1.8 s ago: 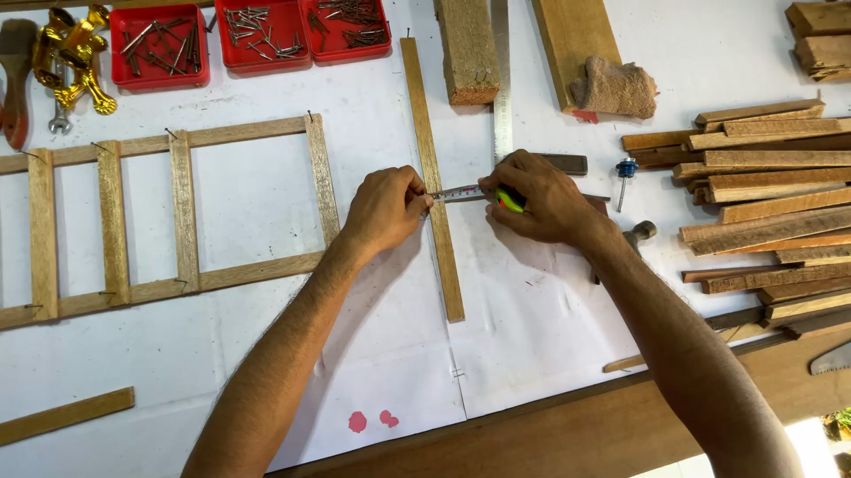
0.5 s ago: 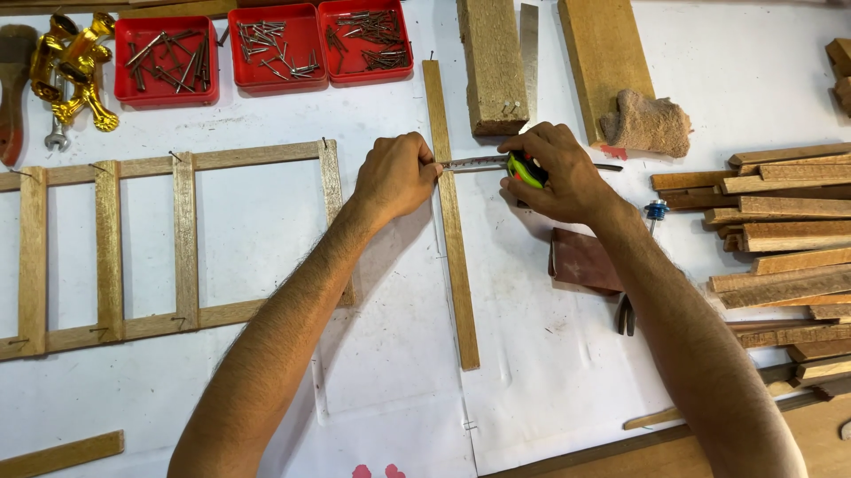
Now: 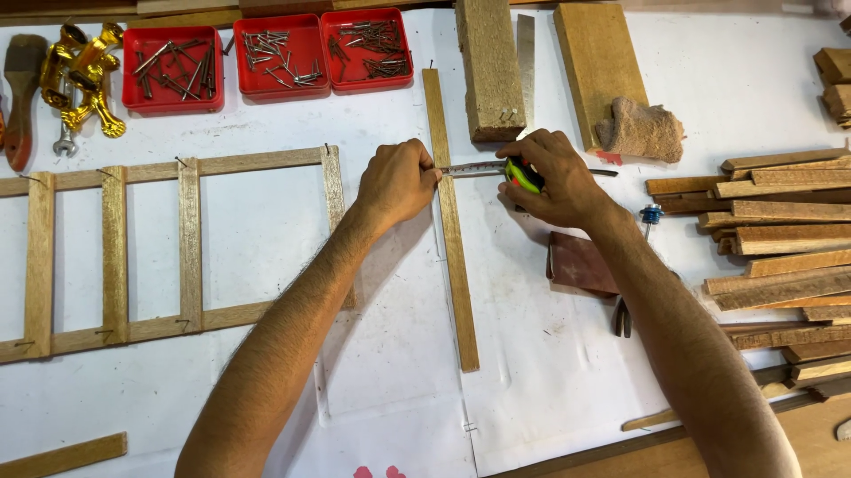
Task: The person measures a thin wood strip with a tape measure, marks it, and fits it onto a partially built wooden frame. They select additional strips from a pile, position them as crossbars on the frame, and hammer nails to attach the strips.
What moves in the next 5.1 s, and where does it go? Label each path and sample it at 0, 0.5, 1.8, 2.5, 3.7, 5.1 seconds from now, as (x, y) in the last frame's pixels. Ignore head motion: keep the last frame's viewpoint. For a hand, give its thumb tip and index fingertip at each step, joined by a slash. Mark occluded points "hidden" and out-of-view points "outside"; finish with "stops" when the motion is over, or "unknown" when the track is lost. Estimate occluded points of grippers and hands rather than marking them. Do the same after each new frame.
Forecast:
black and green tape measure: (524, 174) (573, 156) (644, 250) (586, 146) (616, 172) (599, 160)
left hand: (438, 173)/(425, 176) (443, 173)/(430, 163) (707, 386)/(707, 328) (594, 175)/(604, 126) (600, 258)/(597, 204) (442, 334)/(426, 205)
right hand: (502, 189)/(501, 156) (543, 217)/(580, 137) (767, 352)/(756, 255) (598, 176)/(629, 117) (670, 282)/(721, 186) (448, 286)/(442, 205)

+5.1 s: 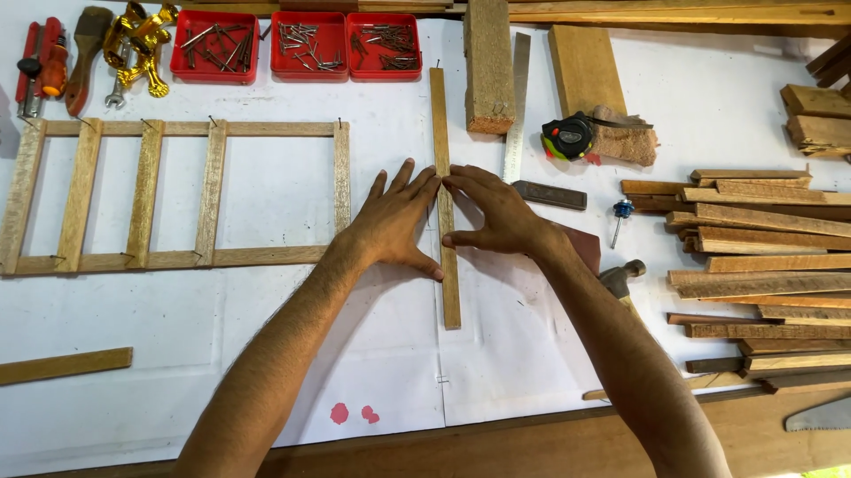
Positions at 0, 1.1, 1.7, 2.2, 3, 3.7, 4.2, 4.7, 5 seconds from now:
folded reddish-brown sandpaper: (580, 248) (573, 244) (592, 241) (556, 265) (469, 241) (461, 185) (464, 272) (453, 207) (451, 186)
left hand: (437, 288)/(432, 177) (560, 280)/(569, 221) (615, 246)/(591, 232) (560, 291)/(555, 263) (446, 268)/(457, 244) (433, 207)/(441, 192) (440, 300)/(453, 271) (440, 229)/(443, 201) (436, 209)/(439, 184)
right hand: (445, 245)/(445, 176) (627, 263)/(635, 231) (643, 256)/(656, 214) (612, 296)/(621, 258) (490, 265)/(471, 247) (483, 203)/(461, 181) (487, 299)/(466, 266) (471, 221)/(451, 197) (474, 195)/(452, 173)

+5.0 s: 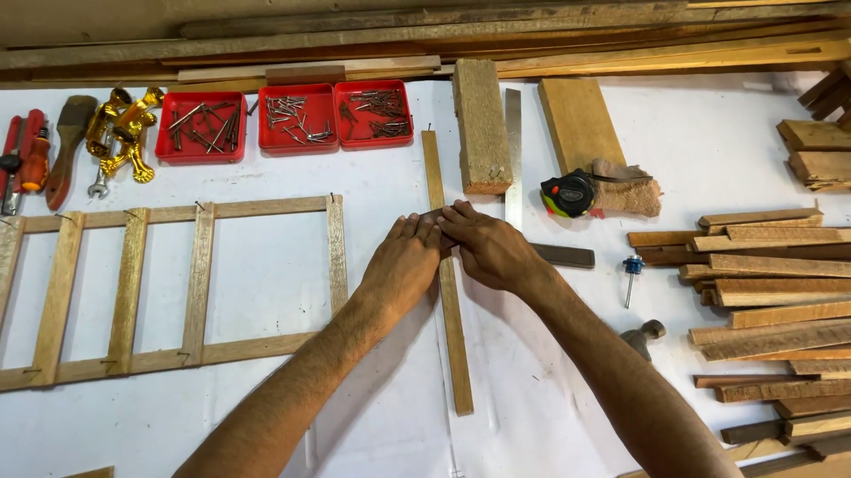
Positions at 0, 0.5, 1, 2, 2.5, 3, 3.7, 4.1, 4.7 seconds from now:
folded reddish-brown sandpaper: (443, 227) (458, 277) (452, 281) (463, 295) (447, 235) (446, 221) (446, 222) (448, 239) (449, 267)
left hand: (428, 254)/(429, 228) (428, 301)/(445, 267) (434, 302)/(440, 279) (434, 314)/(455, 284) (427, 250)/(438, 226) (422, 235)/(435, 209) (429, 242)/(437, 213) (430, 260)/(438, 230) (430, 287)/(443, 256)
right hand: (466, 238)/(441, 216) (499, 292)/(456, 270) (477, 297)/(449, 271) (510, 316)/(464, 292) (470, 252)/(446, 224) (479, 237)/(449, 211) (472, 239)/(451, 211) (477, 258)/(454, 231) (473, 292)/(454, 255)

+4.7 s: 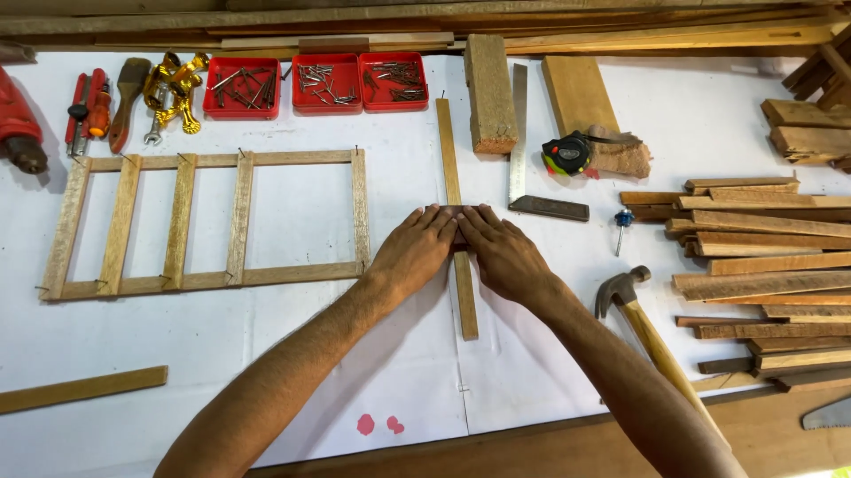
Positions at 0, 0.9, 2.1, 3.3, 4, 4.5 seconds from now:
folded reddish-brown sandpaper: (456, 227) (458, 263) (454, 234) (540, 201) (571, 237) (587, 252)
thin light wood strip: (456, 219) (456, 219) (456, 219) (456, 219) (456, 219) (460, 236)
left hand: (439, 245)/(451, 218) (440, 287)/(451, 255) (434, 256)/(444, 226) (522, 201)/(520, 193) (557, 274)/(559, 252) (457, 252)/(457, 217)
right hand: (477, 249)/(461, 215) (489, 287)/(465, 255) (481, 257)/(457, 225) (562, 206)/(553, 191) (588, 259)/(585, 253) (484, 237)/(490, 217)

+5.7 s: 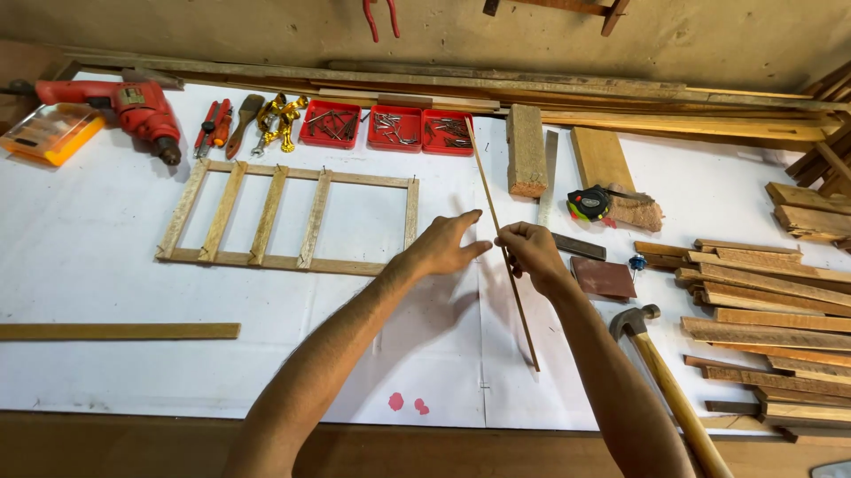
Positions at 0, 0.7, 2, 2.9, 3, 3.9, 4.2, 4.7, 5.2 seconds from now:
thin light wood strip: (503, 244) (410, 207) (149, 307) (148, 298) (148, 297) (143, 288) stops
ladder-like wooden frame: (293, 216) (293, 216) (293, 216) (293, 216) (293, 216) (293, 216) (306, 212) (355, 227) (391, 238)
left hand: (489, 248)/(477, 213) (404, 196)/(403, 197) (99, 333)/(68, 319) (96, 299)/(101, 294) (101, 296)/(102, 297) (301, 200)/(291, 190) (288, 208)/(287, 185) (338, 215)/(332, 192) (374, 226)/(365, 207)
right hand: (501, 233)/(500, 240) (416, 207)/(415, 223) (142, 318)/(136, 306) (171, 289)/(174, 290) (173, 285)/(179, 286) (374, 202)/(382, 193) (407, 213)/(419, 191) (455, 226)/(465, 208) (488, 229)/(504, 214)

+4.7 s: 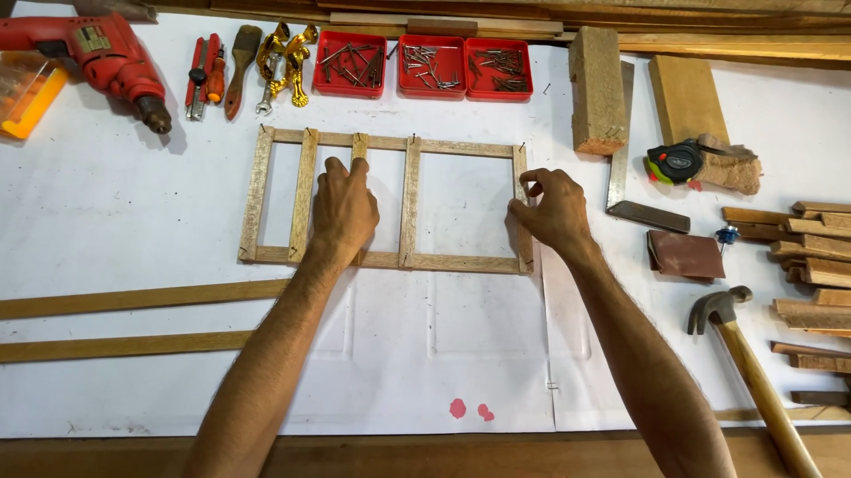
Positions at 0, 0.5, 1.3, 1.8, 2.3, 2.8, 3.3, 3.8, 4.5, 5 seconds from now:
ladder-like wooden frame: (387, 202) (430, 214) (413, 183) stops
left hand: (369, 195)/(359, 165) (415, 211)/(403, 186) (804, 282)/(810, 256) outside (816, 352)/(830, 327) (821, 337)/(817, 318) (808, 351)/(809, 322) (817, 343)/(806, 330) (816, 288)/(810, 278) (801, 284)/(796, 276)
right hand: (514, 205)/(526, 180) (557, 212)/(577, 191) (829, 335)/outside outside outside outside outside outside outside outside

